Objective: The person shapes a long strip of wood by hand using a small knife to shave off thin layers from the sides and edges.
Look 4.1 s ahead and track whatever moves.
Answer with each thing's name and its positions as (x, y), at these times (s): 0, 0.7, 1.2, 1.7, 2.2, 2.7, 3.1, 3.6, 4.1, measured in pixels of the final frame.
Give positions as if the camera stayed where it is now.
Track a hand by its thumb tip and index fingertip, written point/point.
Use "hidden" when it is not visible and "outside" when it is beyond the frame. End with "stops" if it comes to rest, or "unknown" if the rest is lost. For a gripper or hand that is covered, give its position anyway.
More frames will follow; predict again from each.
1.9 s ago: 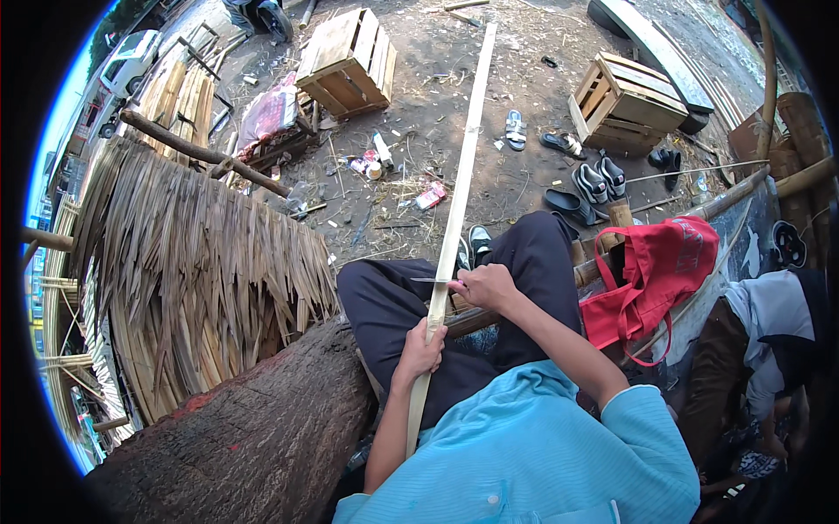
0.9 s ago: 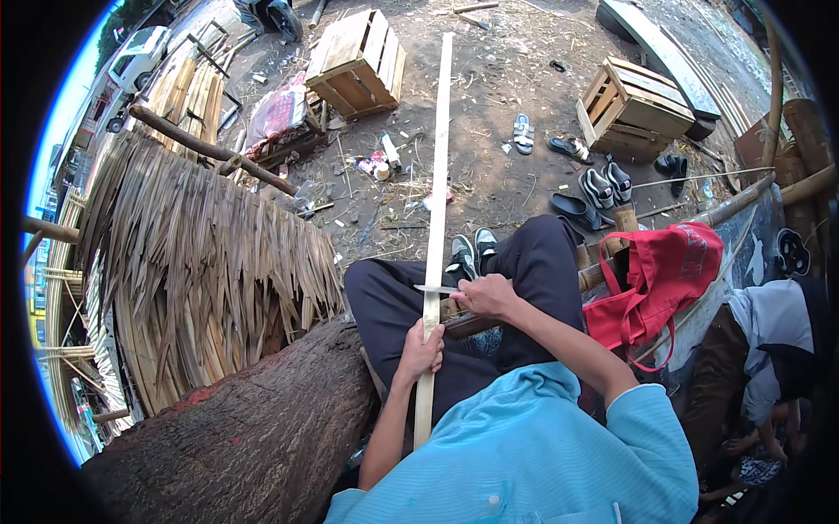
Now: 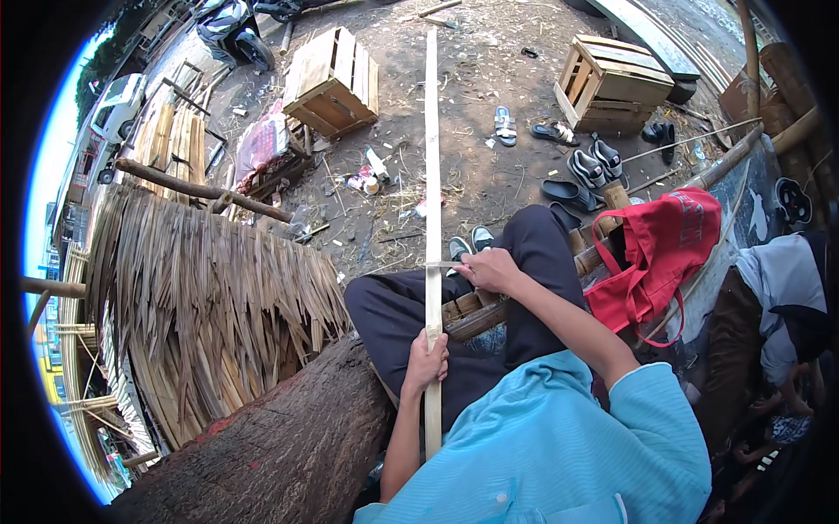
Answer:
long pale wooden strip: (434, 229) (437, 222) (434, 229) (428, 235) (429, 242) (425, 244) (471, 225) (443, 234) (440, 224)
small knife with pink handle: (454, 265) (450, 302) (444, 309) (443, 317) (445, 283) (444, 257) (452, 247) (462, 236) (471, 225)
left hand: (445, 329)/(441, 333) (445, 332)/(442, 336) (447, 325)/(446, 324) (445, 326)/(443, 325) (446, 324)/(443, 325) (444, 325)/(440, 327) (457, 355)/(457, 350) (458, 338)/(457, 337) (453, 353)/(452, 350)
right hand: (454, 275)/(469, 270) (455, 301)/(467, 292) (450, 311)/(468, 301) (447, 319)/(462, 308) (448, 285)/(466, 280) (446, 259)/(462, 256) (465, 223)/(479, 230) (476, 228)/(481, 238) (472, 221)/(486, 226)

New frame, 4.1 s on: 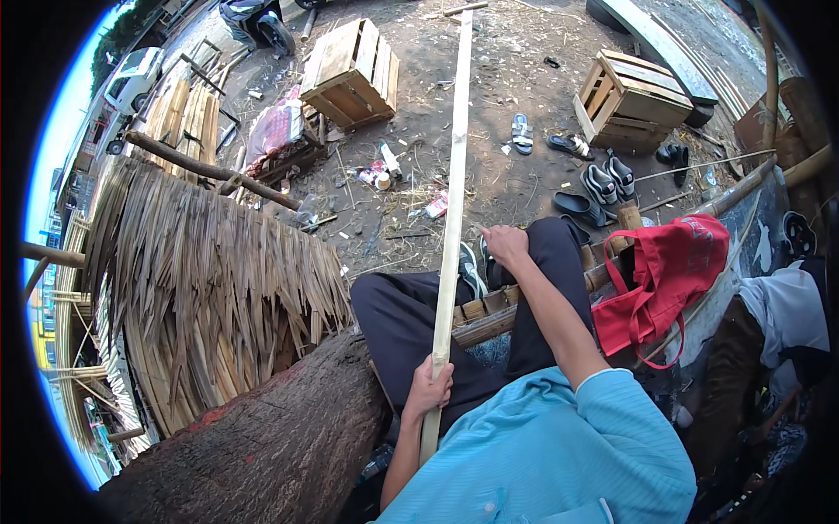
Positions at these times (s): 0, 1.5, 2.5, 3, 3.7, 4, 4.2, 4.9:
long pale wooden strip: (454, 228) (462, 232) (445, 218) (458, 246) (469, 240) (471, 234) (473, 234) (475, 243)
small knife with pink handle: (482, 231) hidden hidden hidden (475, 285) (471, 290) (472, 287) (479, 269)
left hand: (455, 359)/(454, 355) (462, 356)/(461, 354) (457, 329)/(456, 327) (472, 295)/(469, 298) (477, 295)/(476, 295) (475, 301)/(474, 299) (472, 300)/(471, 300) (472, 307)/(468, 310)
right hand: (483, 227)/(497, 233) (497, 225)/(500, 236) (499, 223)/(501, 232) (484, 258)/(492, 267) (478, 283)/(494, 283) (473, 290)/(487, 288) (473, 284)/(488, 279) (476, 265)/(492, 265)

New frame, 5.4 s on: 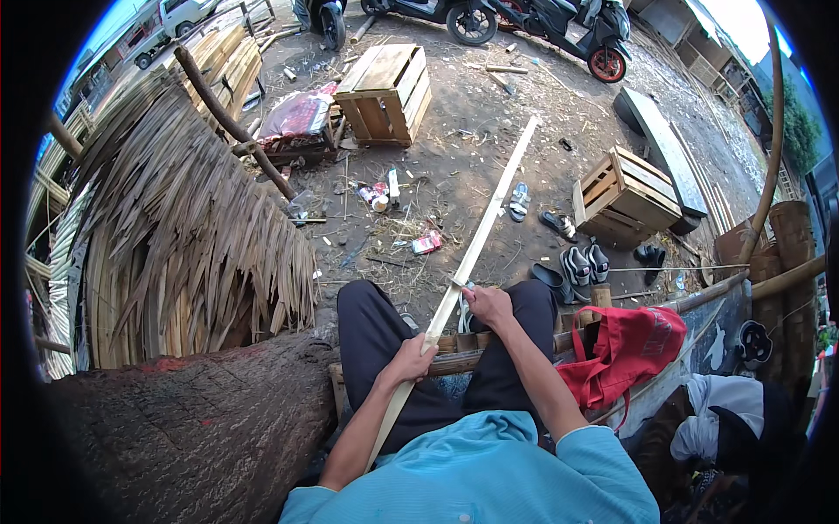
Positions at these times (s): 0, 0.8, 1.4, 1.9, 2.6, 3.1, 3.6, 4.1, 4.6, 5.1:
long pale wooden strip: (463, 274) (456, 266) (457, 259) (454, 271) (447, 279) (461, 275) (462, 283) (455, 277) (443, 277) (442, 280)
small knife with pink handle: (463, 288) (450, 295) (450, 299) (453, 291) (464, 271) (481, 263) (471, 278) (449, 308) (427, 331) (447, 300)
left hand: (436, 344)/(429, 348) (432, 341)/(428, 345) (431, 343)/(427, 345) (421, 360)/(416, 362) (402, 382)/(397, 383) (414, 379)/(410, 378) (419, 375)/(398, 364) (415, 331)/(430, 351) (424, 337)/(427, 351) (425, 329)/(429, 345)
right hand: (463, 287)/(477, 296) (456, 293)/(466, 299) (448, 300)/(459, 303) (455, 288)/(466, 295) (466, 269)/(474, 281) (477, 264)/(475, 280) (452, 284)/(455, 295) (439, 305)/(442, 309) (432, 330)/(447, 329) (444, 305)/(461, 309)

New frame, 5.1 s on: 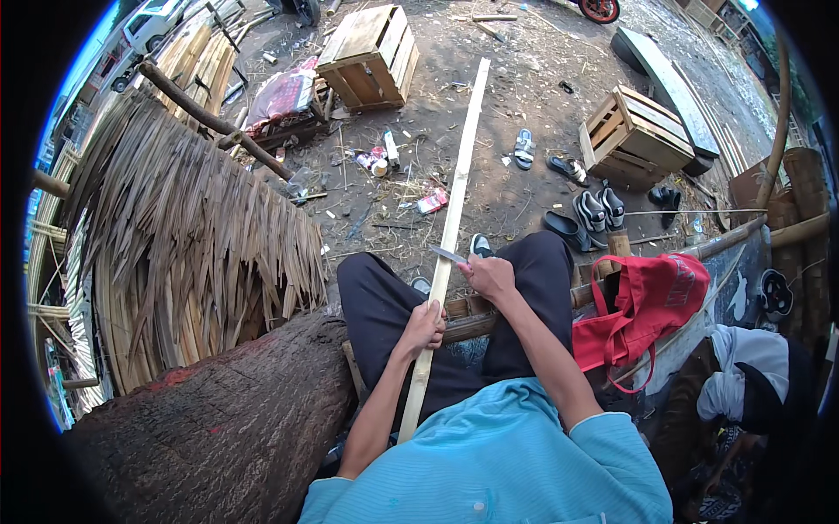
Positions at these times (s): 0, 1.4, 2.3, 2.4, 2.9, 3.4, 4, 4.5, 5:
long pale wooden strip: (450, 240) (459, 232) (475, 229) (468, 226) (459, 232) (459, 240) (464, 237) stops
small knife with pink handle: (459, 259) (471, 233) (531, 168) (528, 184) (447, 292) (471, 242) (471, 246) (483, 234) (493, 214)
left hand: (438, 293)/(443, 310) (442, 299)/(446, 315) (447, 318)/(446, 329) (446, 313)/(445, 323) (448, 310)/(446, 318) (453, 314)/(449, 317) (453, 312)/(450, 318) (455, 309)/(450, 318) (461, 317)/(455, 320)
right hand: (455, 265)/(475, 268) (473, 237)/(486, 240) (530, 168)/(540, 182) (526, 180)/(534, 194) (453, 291)/(473, 291) (475, 240)/(492, 249) (474, 245)/(489, 250) (481, 231)/(493, 240) (500, 209)/(495, 227)

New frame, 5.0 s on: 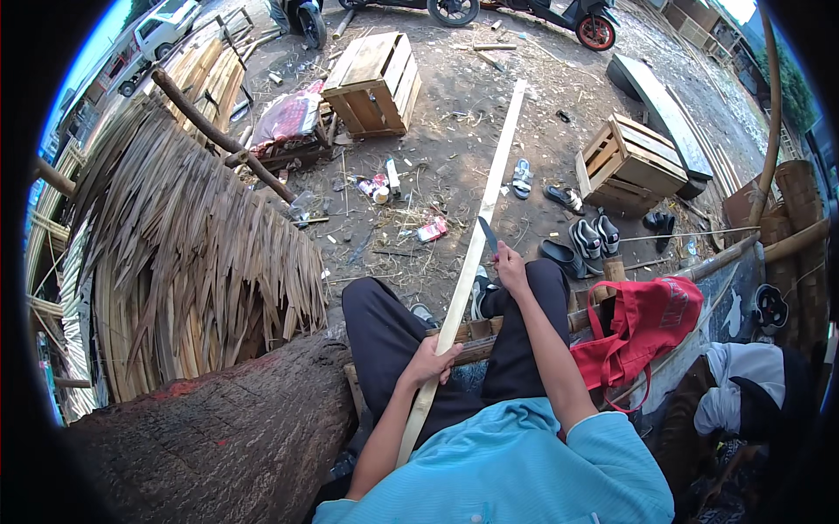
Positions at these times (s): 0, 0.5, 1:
small knife with pink handle: (493, 242) (478, 257) (505, 241)
right hand: (500, 238)/(494, 255) (484, 250)/(488, 272) (490, 243)/(493, 242)

